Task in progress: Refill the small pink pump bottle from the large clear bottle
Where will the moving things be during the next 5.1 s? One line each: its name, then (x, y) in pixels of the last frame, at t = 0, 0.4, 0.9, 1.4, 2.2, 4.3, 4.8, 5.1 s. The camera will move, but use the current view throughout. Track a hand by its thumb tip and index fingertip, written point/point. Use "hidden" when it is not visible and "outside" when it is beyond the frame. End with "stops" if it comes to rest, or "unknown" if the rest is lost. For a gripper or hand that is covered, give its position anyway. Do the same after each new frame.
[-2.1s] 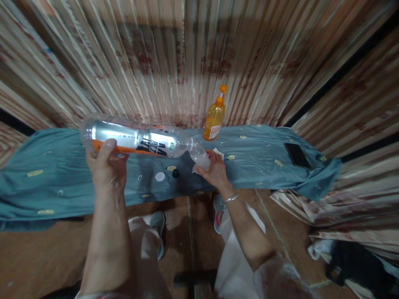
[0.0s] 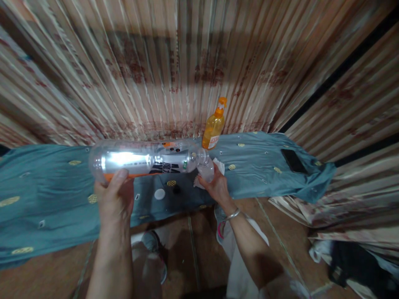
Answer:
large clear bottle with silver and orange label: (143, 161) (146, 158) (147, 157) (147, 157) (144, 158) (136, 159) (135, 159) hidden
left hand: (130, 169)/(116, 155) (135, 166)/(127, 159) (134, 165)/(130, 164) (132, 166)/(128, 165) (137, 170)/(130, 164) (133, 172)/(110, 150) (132, 174)/(113, 156) unknown

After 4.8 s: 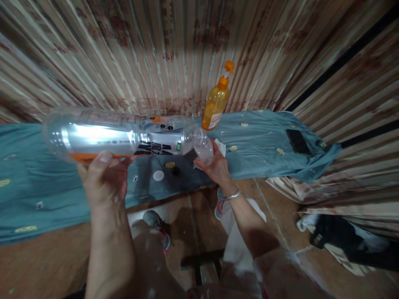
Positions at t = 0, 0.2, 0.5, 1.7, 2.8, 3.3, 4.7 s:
large clear bottle with silver and orange label: (121, 136) hidden hidden (119, 137) (124, 139) (124, 142) (128, 143)

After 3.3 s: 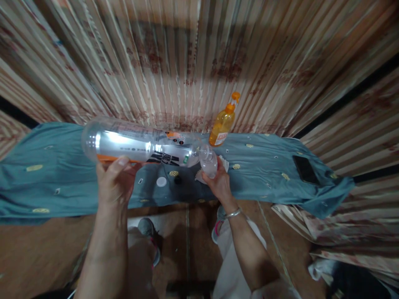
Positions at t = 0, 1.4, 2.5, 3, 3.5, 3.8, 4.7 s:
left hand: (131, 157)/(110, 131) (133, 158)/(123, 153) (131, 159)/(115, 139) (132, 159)/(110, 134) (133, 159)/(107, 130) (133, 159)/(108, 131) (131, 160)/(112, 135)

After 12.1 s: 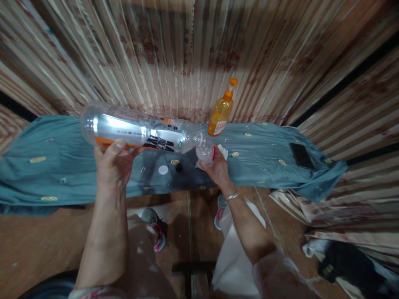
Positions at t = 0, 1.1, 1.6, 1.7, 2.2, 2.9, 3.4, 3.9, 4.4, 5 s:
left hand: (129, 142)/(111, 122) (126, 143)/(106, 119) (125, 142)/(104, 116) (125, 142)/(103, 116) (125, 143)/(103, 117) (125, 143)/(108, 120) (126, 143)/(111, 123) (127, 142)/(105, 117) (126, 142)/(103, 117) (127, 142)/(112, 123)

